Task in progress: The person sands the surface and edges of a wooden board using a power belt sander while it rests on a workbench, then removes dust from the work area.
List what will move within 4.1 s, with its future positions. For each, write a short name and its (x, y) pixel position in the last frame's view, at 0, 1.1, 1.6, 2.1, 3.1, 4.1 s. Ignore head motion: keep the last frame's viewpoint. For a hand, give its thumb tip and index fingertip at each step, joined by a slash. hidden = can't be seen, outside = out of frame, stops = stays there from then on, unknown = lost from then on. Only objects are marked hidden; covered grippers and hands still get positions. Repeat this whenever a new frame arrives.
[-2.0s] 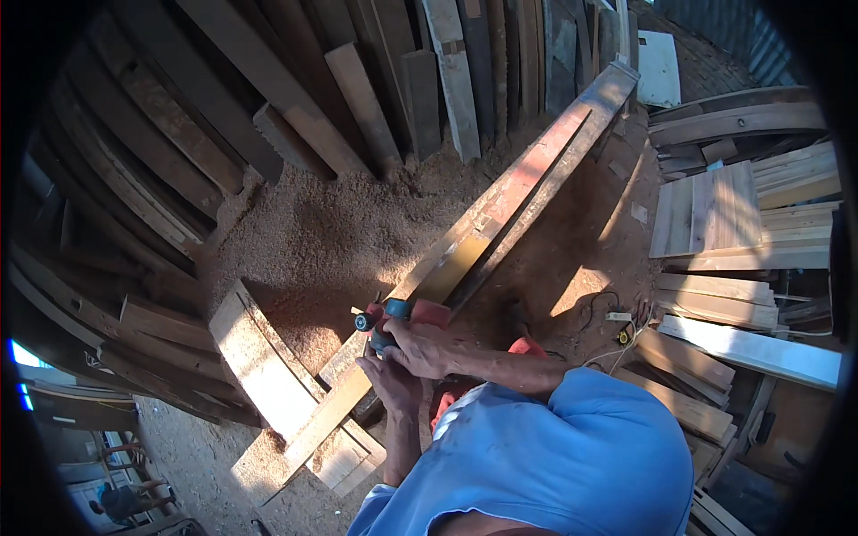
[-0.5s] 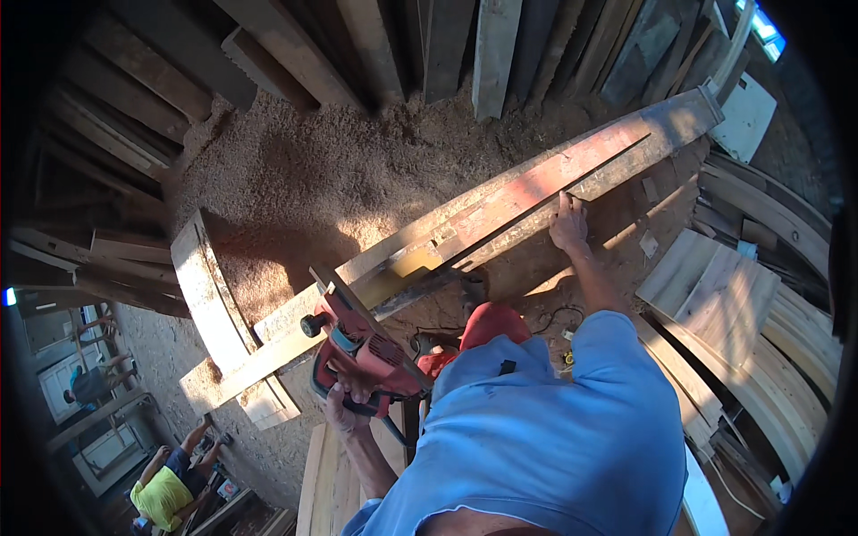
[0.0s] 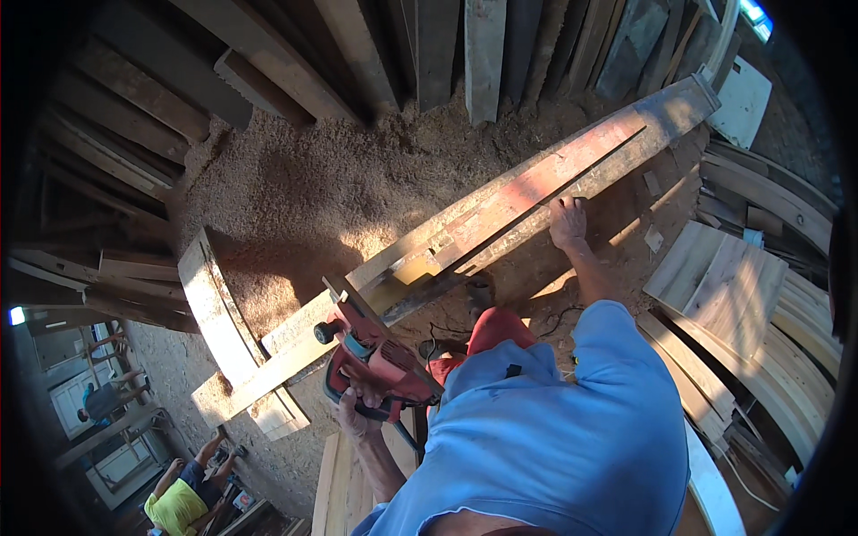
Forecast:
red electric planer: (377, 362) (343, 423) (346, 434) (350, 434) (356, 436) (360, 431)
thin wooden stick: hidden (313, 419) (325, 418) (327, 413) (331, 406) (362, 403)
left hand: (346, 390)/(354, 393) (332, 453)/(338, 448) (335, 463)/(321, 434) (336, 461)/(325, 433) (342, 461)/(345, 453) (345, 456)/(344, 439)
right hand: (552, 213)/(555, 206) (319, 407)/(319, 401) (321, 415)/(323, 414) (326, 400)/(327, 397) (324, 392)/(328, 390) (333, 411)/(337, 408)

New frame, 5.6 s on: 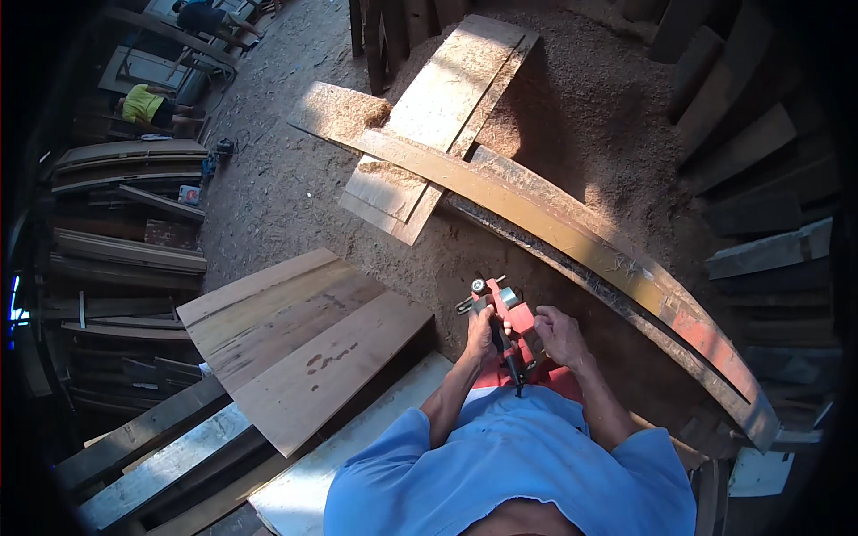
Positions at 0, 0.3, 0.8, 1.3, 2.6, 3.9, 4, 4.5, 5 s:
red electric planer: (511, 319) (501, 310) (459, 304) (462, 297) (408, 284) (374, 221) (366, 221) (430, 257) (377, 226)
left hand: (490, 305)/(491, 307) (481, 309)/(503, 300) (425, 349)/(445, 347) (433, 358)/(429, 354) (386, 311)/(382, 318) (380, 245)/(376, 242) (375, 242)/(372, 240) (441, 281)/(420, 277) (388, 248)/(378, 245)
right hand: (542, 322)/(545, 309) (489, 314)/(499, 300) (441, 314)/(451, 295) (446, 319)/(454, 290) (403, 299)/(411, 284) (356, 236)/(375, 229) (352, 233)/(369, 226) (420, 272)/(441, 272) (362, 236)/(384, 236)

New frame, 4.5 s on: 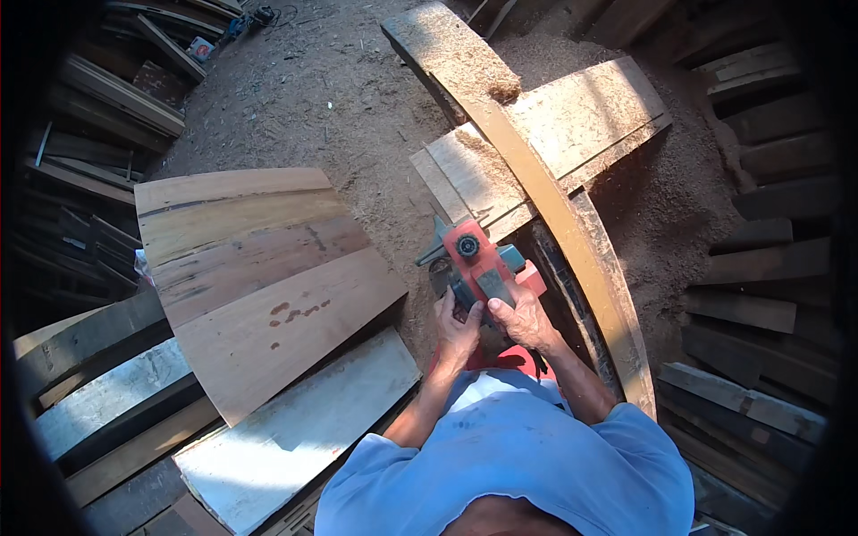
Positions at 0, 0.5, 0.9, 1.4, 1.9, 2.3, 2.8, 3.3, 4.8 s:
red electric planer: (485, 275) (445, 211) (411, 166) (470, 254) (457, 234) (417, 172) (450, 175) (510, 226) (440, 202)
left hand: (481, 301)/(453, 281) (439, 238)/(424, 225) (398, 186)/(398, 181) (463, 282)/(440, 263) (451, 261)/(436, 246) (409, 198)/(399, 186) (425, 226)/(429, 223) (497, 269)/(493, 266) (441, 232)/(424, 221)
right hand: (487, 300)/(493, 298) (439, 226)/(452, 230) (402, 168)/(415, 180) (469, 273)/(475, 270) (453, 259)/(465, 260) (405, 177)/(418, 191) (494, 158)/(472, 164) (552, 223)/(533, 220) (433, 219)/(447, 227)

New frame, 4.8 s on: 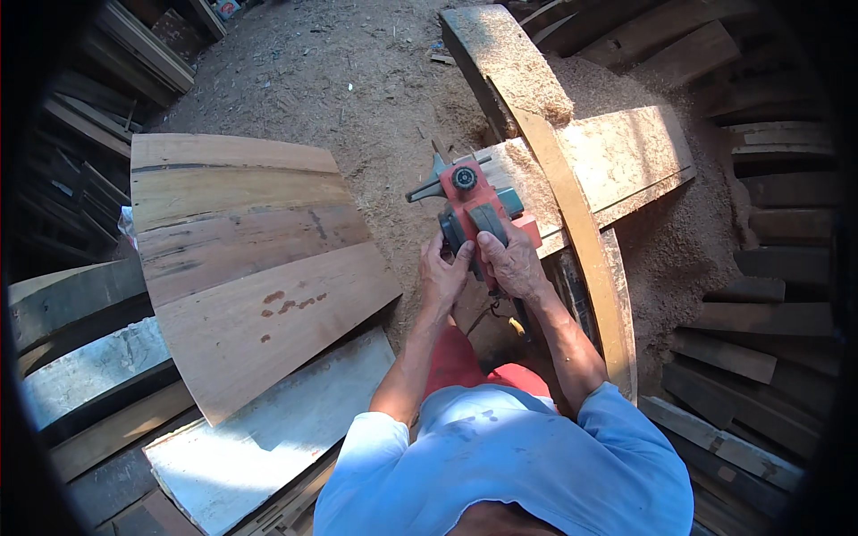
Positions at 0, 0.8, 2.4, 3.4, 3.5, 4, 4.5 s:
red electric planer: (479, 214) (483, 229) (485, 279) (458, 165) (452, 177) (419, 258) (437, 271)
left hand: (472, 245)/(453, 230) (473, 261)/(454, 243) (476, 309)/(452, 288) (450, 200)/(426, 183) (445, 212)/(424, 195) (409, 286)/(398, 278) (424, 302)/(410, 288)
right hand: (479, 233)/(484, 243) (483, 251)/(488, 258) (483, 311)/(489, 307) (450, 180)/(456, 193) (441, 196)/(448, 201) (406, 268)/(414, 263) (428, 293)/(434, 288)

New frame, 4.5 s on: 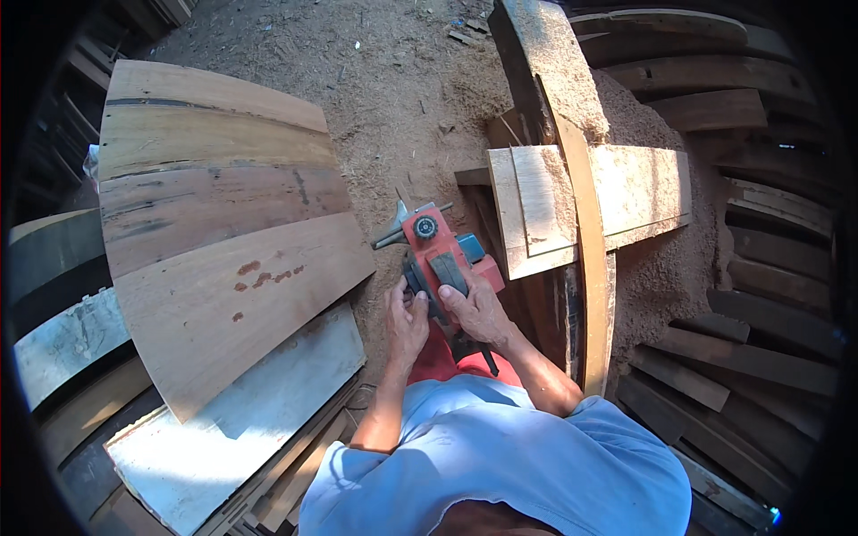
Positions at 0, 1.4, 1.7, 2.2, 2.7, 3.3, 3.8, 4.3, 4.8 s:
red electric planer: (444, 264) (454, 290) (461, 286) (460, 286) (460, 287) (467, 356) (510, 275) (495, 214) (494, 195)
left hand: (422, 294)/(406, 275) (409, 310)/(403, 293) (410, 305)/(404, 285) (413, 297)/(409, 278) (407, 281)/(398, 268) (395, 355)/(394, 343) (483, 306)/(459, 281) (477, 247)/(453, 226) (473, 231)/(451, 209)
right hand: (439, 290)/(441, 282) (448, 297)/(450, 288) (455, 294)/(456, 287) (453, 294)/(455, 286) (450, 297)/(455, 290) (468, 375)/(463, 357) (513, 314)/(506, 301) (501, 237)/(496, 240) (499, 217)/(496, 221)

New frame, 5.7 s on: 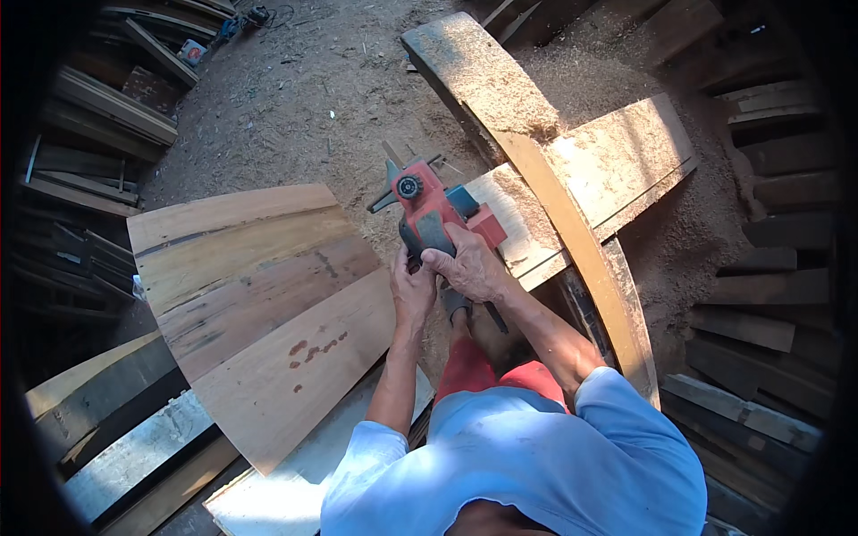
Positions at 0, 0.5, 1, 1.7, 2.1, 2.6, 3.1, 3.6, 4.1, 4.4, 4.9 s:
red electric planer: (436, 221) (437, 308) (478, 301) (462, 239) (428, 217) (468, 333) (553, 368) (557, 419) (519, 430) hidden hidden
left hand: (432, 255)/(413, 245) (418, 336)/(413, 323) (470, 329)/(444, 310) (457, 268)/(431, 251) (396, 230)/(374, 218) (450, 177)/(444, 156) (441, 156)/(426, 148) (453, 158)/(430, 154) (438, 139)/(420, 134) (400, 128)/(394, 131) (429, 129)/(421, 133)
right hand: (422, 257)/(437, 245) (427, 332)/(436, 319) (473, 337)/(483, 325) (454, 268)/(468, 260) (417, 250)/(432, 240) (456, 353)/(464, 329) (542, 372)/(549, 370) (566, 408)/(559, 413) (547, 414)/(548, 417) (534, 395)/(532, 400) (528, 404)/(529, 407)

